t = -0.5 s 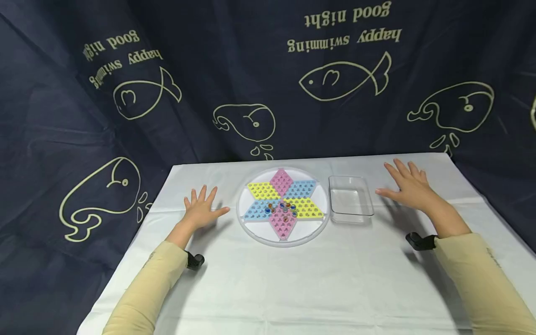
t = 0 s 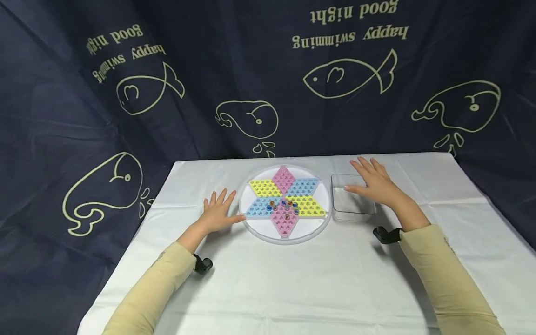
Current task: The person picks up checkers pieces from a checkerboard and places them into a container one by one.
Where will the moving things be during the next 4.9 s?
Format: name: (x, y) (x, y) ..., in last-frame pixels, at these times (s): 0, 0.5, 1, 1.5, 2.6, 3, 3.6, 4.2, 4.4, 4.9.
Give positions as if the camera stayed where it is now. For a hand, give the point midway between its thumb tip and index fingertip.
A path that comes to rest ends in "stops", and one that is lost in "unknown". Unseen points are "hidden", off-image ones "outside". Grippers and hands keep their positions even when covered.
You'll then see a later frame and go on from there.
dark blue glass marble: (295, 204) (295, 204) (295, 204) (295, 204) (296, 203) (298, 199) (304, 190) (316, 184) (323, 180) (336, 176)
right hand: (354, 175) (323, 182) (304, 195) (301, 202) (301, 205) (303, 202) (309, 194) (322, 185) (329, 183) (342, 179)

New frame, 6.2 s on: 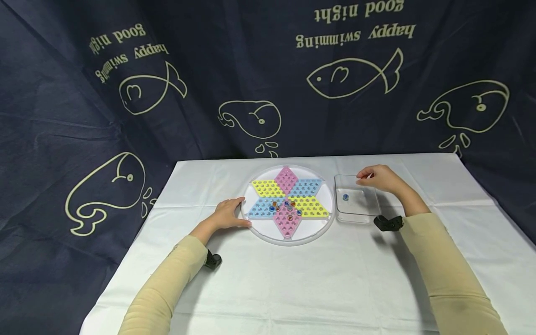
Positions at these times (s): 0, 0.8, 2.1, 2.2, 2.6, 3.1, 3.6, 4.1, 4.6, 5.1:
blue glass marble: (299, 212) (299, 212) (299, 212) (299, 212) (299, 212) (298, 211) (299, 210) (301, 205) (307, 194) (317, 185)
right hand: (362, 180) (336, 178) (303, 204) (303, 206) (302, 211) (303, 214) (304, 214) (306, 207) (311, 196) (321, 186)

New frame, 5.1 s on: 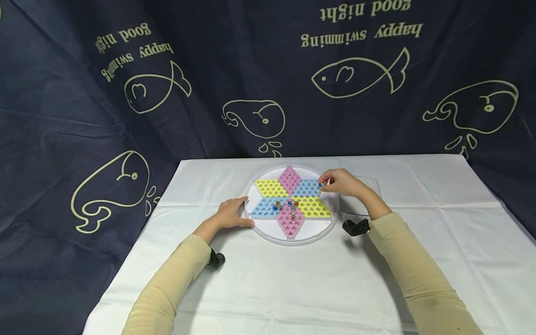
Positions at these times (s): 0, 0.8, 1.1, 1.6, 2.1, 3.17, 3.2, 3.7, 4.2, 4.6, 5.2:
blue glass marble: (321, 185) (339, 174) (349, 173) (359, 174) (362, 176) (350, 207) stops
right hand: (325, 186) (345, 176) (354, 175) (365, 175) (367, 178) (359, 175) (357, 175) (334, 178) (318, 184) (307, 191) (301, 200)

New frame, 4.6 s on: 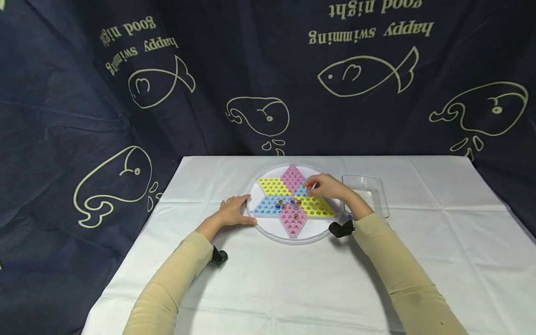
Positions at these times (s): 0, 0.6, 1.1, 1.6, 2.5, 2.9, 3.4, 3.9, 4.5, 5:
red glass marble: (299, 202) (299, 202) (298, 201) (299, 202) (304, 198) (307, 193) (316, 186) (330, 179) (349, 179) (358, 180)
right hand: (311, 191) (304, 199) (303, 204) (303, 205) (308, 200) (312, 195) (320, 188) (334, 182) (353, 182) (362, 182)

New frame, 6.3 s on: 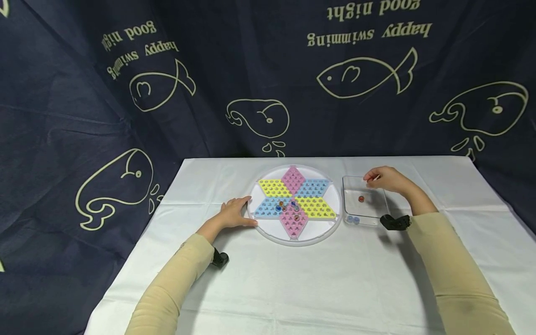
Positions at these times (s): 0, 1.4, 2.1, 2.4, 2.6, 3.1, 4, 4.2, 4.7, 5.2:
clear glass marble: (296, 218) (296, 218) (296, 218) (296, 218) (296, 218) (296, 217) (300, 211) (302, 207) (312, 198) (325, 191)
right hand: (370, 182) (319, 196) (303, 215) (302, 218) (302, 219) (302, 221) (306, 213) (308, 209) (317, 201) (331, 193)

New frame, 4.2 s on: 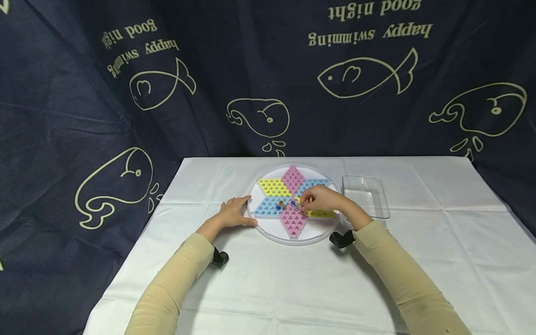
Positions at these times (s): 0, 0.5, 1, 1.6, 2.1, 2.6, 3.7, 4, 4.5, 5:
clear glass marble: (302, 207) (312, 197) (325, 191) (344, 183) (356, 181) (365, 180) (368, 201) (368, 201) hidden hidden
right hand: (308, 209) (317, 200) (331, 193) (349, 185) (360, 183) (370, 182) (366, 181) (353, 181) (325, 188) (307, 197)

